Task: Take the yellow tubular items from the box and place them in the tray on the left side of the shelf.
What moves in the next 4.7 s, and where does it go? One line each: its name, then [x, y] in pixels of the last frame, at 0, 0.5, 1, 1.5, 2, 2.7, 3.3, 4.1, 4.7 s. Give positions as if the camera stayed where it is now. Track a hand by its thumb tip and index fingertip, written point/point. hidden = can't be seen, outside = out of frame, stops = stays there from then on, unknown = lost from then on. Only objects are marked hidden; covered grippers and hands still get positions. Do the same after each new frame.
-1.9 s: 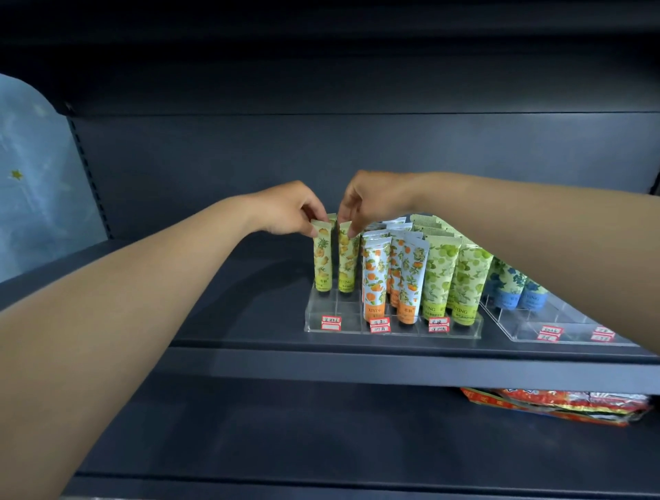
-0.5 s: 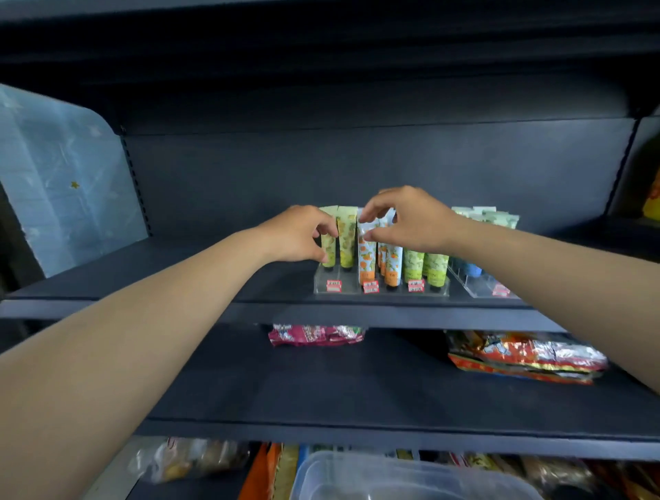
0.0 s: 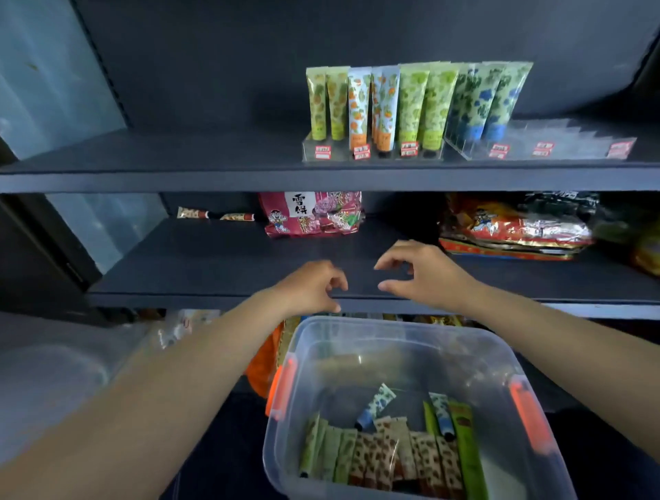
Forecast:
yellow pineapple-print tube: [330, 454] [330, 454] [330, 454] [330, 454] [331, 454] [344, 440] [351, 447] [339, 374] [323, 189]
yellow pineapple-print tube: [345, 456] [345, 456] [345, 456] [345, 456] [349, 461] [391, 452] [397, 460] [402, 381] [373, 180]
left hand: [341, 308]/[346, 288] [334, 429]/[336, 411] [331, 451]/[332, 430] [332, 452]/[336, 431] [333, 447]/[335, 426] [345, 420]/[350, 410] [351, 442]/[353, 424] [349, 363]/[348, 357] [329, 170]/[334, 165]
right hand: [377, 285]/[374, 269] [368, 427]/[374, 422] [354, 434]/[345, 426] [354, 426]/[347, 423] [361, 447]/[352, 437] [404, 440]/[391, 424] [408, 439]/[400, 423] [407, 360]/[396, 352] [386, 159]/[374, 148]

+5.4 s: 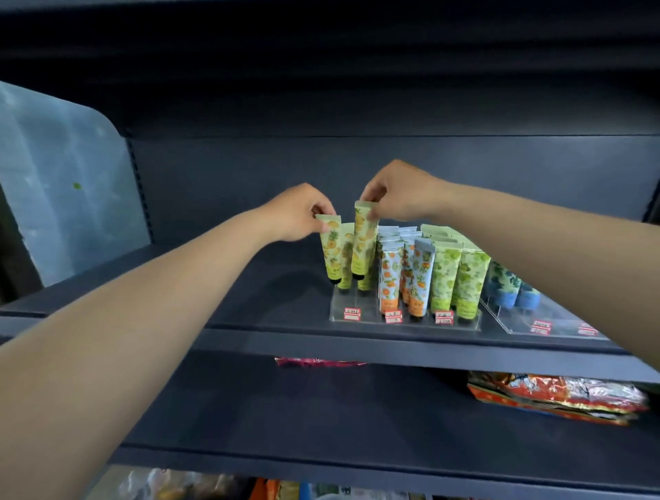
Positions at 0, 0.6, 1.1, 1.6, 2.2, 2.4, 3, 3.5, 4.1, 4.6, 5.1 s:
yellow pineapple-print tube: [331, 248] [341, 268] stops
yellow pineapple-print tube: [363, 239] [363, 268] [367, 270] [368, 268] [371, 277] stops
left hand: [332, 226]/[338, 221] [340, 248]/[344, 242] [349, 250]/[345, 235] [347, 249]/[345, 227] [356, 359]/[365, 320] [362, 450]/[372, 402] outside outside outside outside outside
right hand: [366, 215]/[356, 210] [359, 243]/[356, 231] [361, 248]/[356, 233] [366, 238]/[360, 221] [406, 391]/[399, 350] [411, 483]/[408, 434] outside outside outside outside outside

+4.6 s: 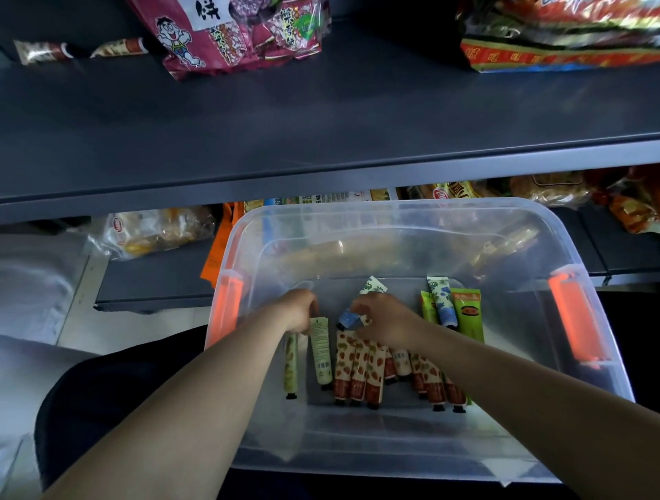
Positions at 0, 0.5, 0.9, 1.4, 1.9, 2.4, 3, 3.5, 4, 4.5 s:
yellow pineapple-print tube: [291, 364] [291, 363] [297, 363] [301, 347] [293, 269] hidden hidden hidden hidden outside
yellow pineapple-print tube: [322, 353] [322, 353] [324, 359] [343, 339] [363, 239] hidden hidden hidden hidden outside
left hand: [308, 322]/[315, 313] [298, 316]/[296, 308] [302, 333]/[300, 317] [308, 330]/[302, 317] [293, 246]/[292, 235] unknown
right hand: [354, 330]/[351, 313] [318, 333]/[315, 314] [315, 343]/[313, 321] [358, 322]/[356, 323] [360, 190]/[358, 182] unknown

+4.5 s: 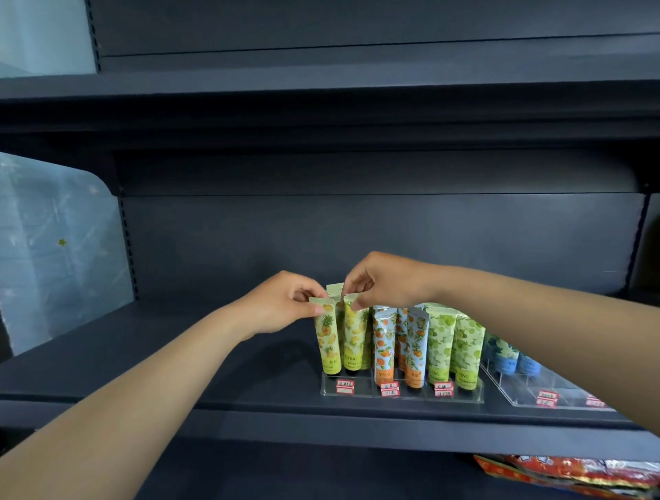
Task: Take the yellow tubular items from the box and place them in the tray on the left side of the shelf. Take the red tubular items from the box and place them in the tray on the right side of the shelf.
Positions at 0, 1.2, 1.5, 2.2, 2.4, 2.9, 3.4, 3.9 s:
yellow pineapple-print tube: [327, 336] [330, 343] [330, 343] [316, 332] stops
yellow pineapple-print tube: [355, 333] [359, 346] [359, 345] [340, 330] [336, 326] stops
left hand: [326, 309]/[334, 306] [340, 317]/[340, 306] [343, 319]/[341, 306] [408, 375]/[404, 342] outside/[442, 493] outside outside outside
right hand: [346, 307]/[340, 302] [354, 309]/[347, 296] [359, 307]/[351, 297] [498, 428]/[487, 372] outside outside outside outside

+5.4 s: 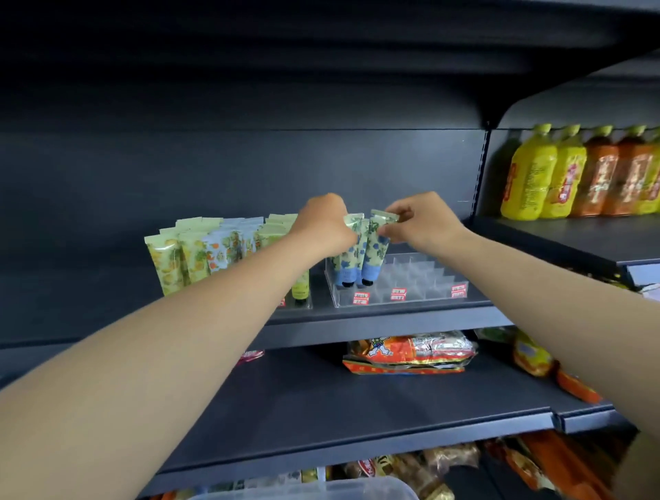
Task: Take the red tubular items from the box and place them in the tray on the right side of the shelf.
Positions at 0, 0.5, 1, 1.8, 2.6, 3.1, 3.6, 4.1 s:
blueberry-print tube: [351, 250] [346, 264] stops
blueberry-print tube: [376, 247] [373, 262] stops
red strawberry-print tube: outside outside outside outside outside outside outside [399, 346]
red strawberry-print tube: outside outside outside outside outside outside outside [449, 298]
left hand: [349, 239]/[342, 234] [349, 249]/[344, 234] [340, 237]/[349, 230] [320, 309]/[326, 294] outside outside outside [409, 329]/[403, 322]
right hand: [378, 232]/[378, 230] [369, 245]/[371, 241] [366, 245]/[369, 229] [387, 304]/[391, 285] outside outside outside [449, 284]/[445, 271]

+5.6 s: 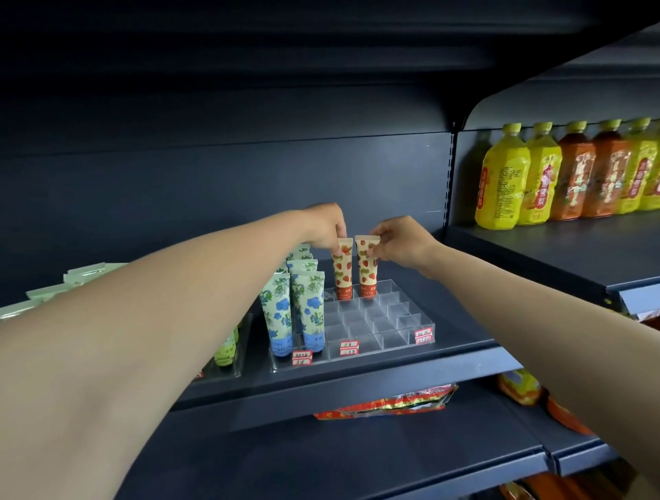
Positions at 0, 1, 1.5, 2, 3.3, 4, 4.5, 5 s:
red strawberry-print tube: outside outside outside outside outside [312, 373] [348, 257] [344, 272]
red strawberry-print tube: outside outside outside outside outside [389, 338] [405, 262] [377, 274]
left hand: [343, 253]/[345, 246] [314, 392]/[302, 351] outside outside outside [346, 306]/[342, 283] [351, 230]/[344, 227] [351, 248]/[340, 239]
right hand: [368, 254]/[367, 245] [356, 388]/[351, 344] outside outside outside [403, 275]/[390, 252] [406, 237]/[400, 225] [377, 249]/[369, 245]

